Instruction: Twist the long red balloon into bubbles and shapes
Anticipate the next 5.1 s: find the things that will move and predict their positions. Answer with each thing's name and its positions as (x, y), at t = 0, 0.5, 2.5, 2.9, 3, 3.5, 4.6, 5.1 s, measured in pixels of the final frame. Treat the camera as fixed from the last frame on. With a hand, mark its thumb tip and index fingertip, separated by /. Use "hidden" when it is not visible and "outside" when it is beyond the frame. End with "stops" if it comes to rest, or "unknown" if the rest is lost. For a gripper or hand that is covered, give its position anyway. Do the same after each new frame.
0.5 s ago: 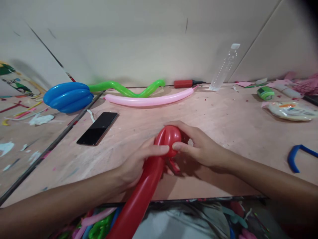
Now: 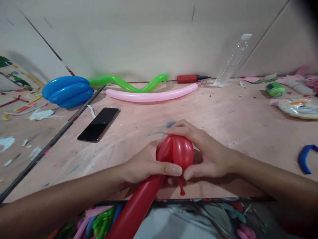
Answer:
long red balloon: (145, 191) (147, 196) (126, 201) (117, 208) (117, 206) (123, 185) (141, 188) (141, 188)
left hand: (186, 172)/(184, 160) (181, 153)/(182, 145) (166, 165)/(181, 142) (185, 175)/(192, 165) (182, 169)/(190, 161) (176, 158)/(177, 133) (172, 133)/(167, 128) (174, 134)/(173, 138)
right hand: (182, 188)/(164, 136) (179, 167)/(165, 135) (185, 160)/(186, 167) (183, 176)/(187, 188) (180, 170)/(181, 185) (182, 152)/(168, 142) (165, 152)/(170, 147) (177, 137)/(173, 139)

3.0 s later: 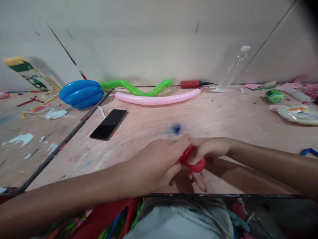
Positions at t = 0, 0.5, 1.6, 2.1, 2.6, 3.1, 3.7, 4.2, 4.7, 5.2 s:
long red balloon: (132, 193) (136, 176) (150, 181) (151, 180) (156, 184) (159, 188) (160, 188) (159, 183) (158, 185) (160, 188)
left hand: (188, 164)/(195, 157) (182, 154)/(182, 133) (178, 133)/(173, 128) (180, 134)/(178, 138) (183, 137)/(182, 136) (183, 141)/(180, 144) (178, 138)/(175, 140) (175, 130)/(179, 130) (179, 135)/(182, 135) (180, 137)/(177, 142)
right hand: (186, 165)/(187, 178) (187, 150)/(175, 140) (171, 150)/(176, 146) (183, 136)/(179, 138) (180, 140)/(182, 134) (181, 145)/(180, 136) (180, 140)/(175, 133) (178, 136)/(172, 129) (178, 142)/(175, 134) (180, 142)/(176, 136)

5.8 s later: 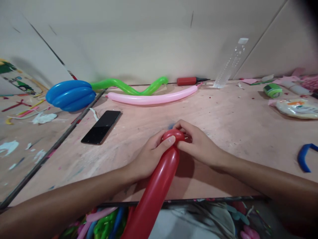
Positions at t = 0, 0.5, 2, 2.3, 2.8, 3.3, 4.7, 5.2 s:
left hand: (176, 135)/(180, 137) (168, 131)/(173, 141) (171, 130)/(175, 137) (170, 129)/(176, 137) (169, 131)/(174, 138) (172, 134)/(174, 136) (163, 126)/(167, 131) (167, 130)/(171, 131)
right hand: (176, 144)/(175, 139) (173, 139)/(174, 122) (178, 142)/(172, 148) (178, 142)/(172, 144) (174, 141)/(176, 139) (173, 142)/(169, 134) (177, 142)/(171, 142) (171, 139)/(173, 133)

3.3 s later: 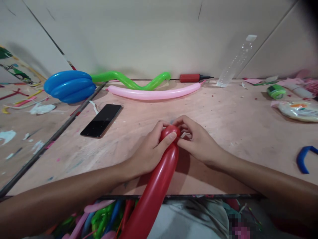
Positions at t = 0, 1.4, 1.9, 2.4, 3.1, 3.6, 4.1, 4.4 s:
long red balloon: (155, 189) (154, 186) (156, 187) (159, 189) (160, 192) (161, 192) (154, 190) (152, 189)
left hand: (175, 130)/(176, 132) (166, 122)/(169, 127) (170, 126)/(174, 127) (177, 134)/(177, 126) (179, 143)/(177, 128) (178, 142)/(174, 132) (167, 131)/(171, 130) (164, 129)/(169, 127)
right hand: (174, 138)/(172, 130) (179, 138)/(173, 138) (173, 135)/(176, 129) (175, 137)/(176, 132) (178, 141)/(172, 131) (180, 142)/(175, 142) (173, 144)/(180, 144) (177, 140)/(178, 140)

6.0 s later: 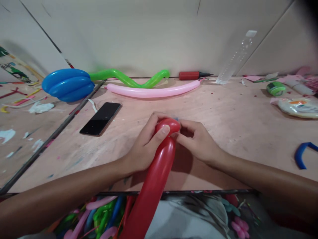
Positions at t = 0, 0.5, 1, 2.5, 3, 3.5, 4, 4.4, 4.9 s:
long red balloon: (156, 182) (154, 182) (156, 182) (144, 185) (136, 182) (126, 130) (132, 133) (143, 127) (152, 126)
left hand: (171, 126)/(173, 123) (174, 132)/(174, 129) (177, 133)/(177, 132) (179, 141)/(174, 138) (176, 165)/(178, 141) (163, 137)/(157, 128) (164, 140)/(166, 138) (164, 136)/(155, 129) (160, 131)/(153, 126)
right hand: (172, 134)/(173, 136) (177, 137)/(171, 126) (180, 134)/(182, 133) (175, 151)/(173, 152) (183, 142)/(188, 139) (177, 141)/(174, 125) (178, 139)/(180, 143) (178, 137)/(186, 130) (183, 130)/(188, 127)

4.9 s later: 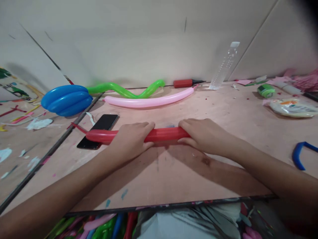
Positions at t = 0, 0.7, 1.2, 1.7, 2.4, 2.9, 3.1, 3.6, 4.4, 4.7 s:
long red balloon: (149, 135) (146, 144) (142, 146) (147, 145) (144, 146) (144, 146) (141, 142) (146, 139) (157, 168) (156, 168)
left hand: (157, 140)/(150, 135) (164, 148)/(155, 143) (163, 149)/(155, 143) (165, 150)/(161, 140) (157, 148)/(163, 142) (165, 149)/(162, 141) (165, 146)/(157, 139) (163, 145)/(155, 138) (177, 131)/(175, 132) (170, 130)/(172, 134)
right hand: (180, 138)/(185, 135) (176, 146)/(175, 140) (175, 145)/(174, 141) (171, 149)/(174, 141) (173, 146)/(171, 143) (170, 148)/(174, 143) (172, 145)/(178, 139) (175, 145)/(178, 137) (183, 130)/(191, 125) (180, 133)/(178, 123)

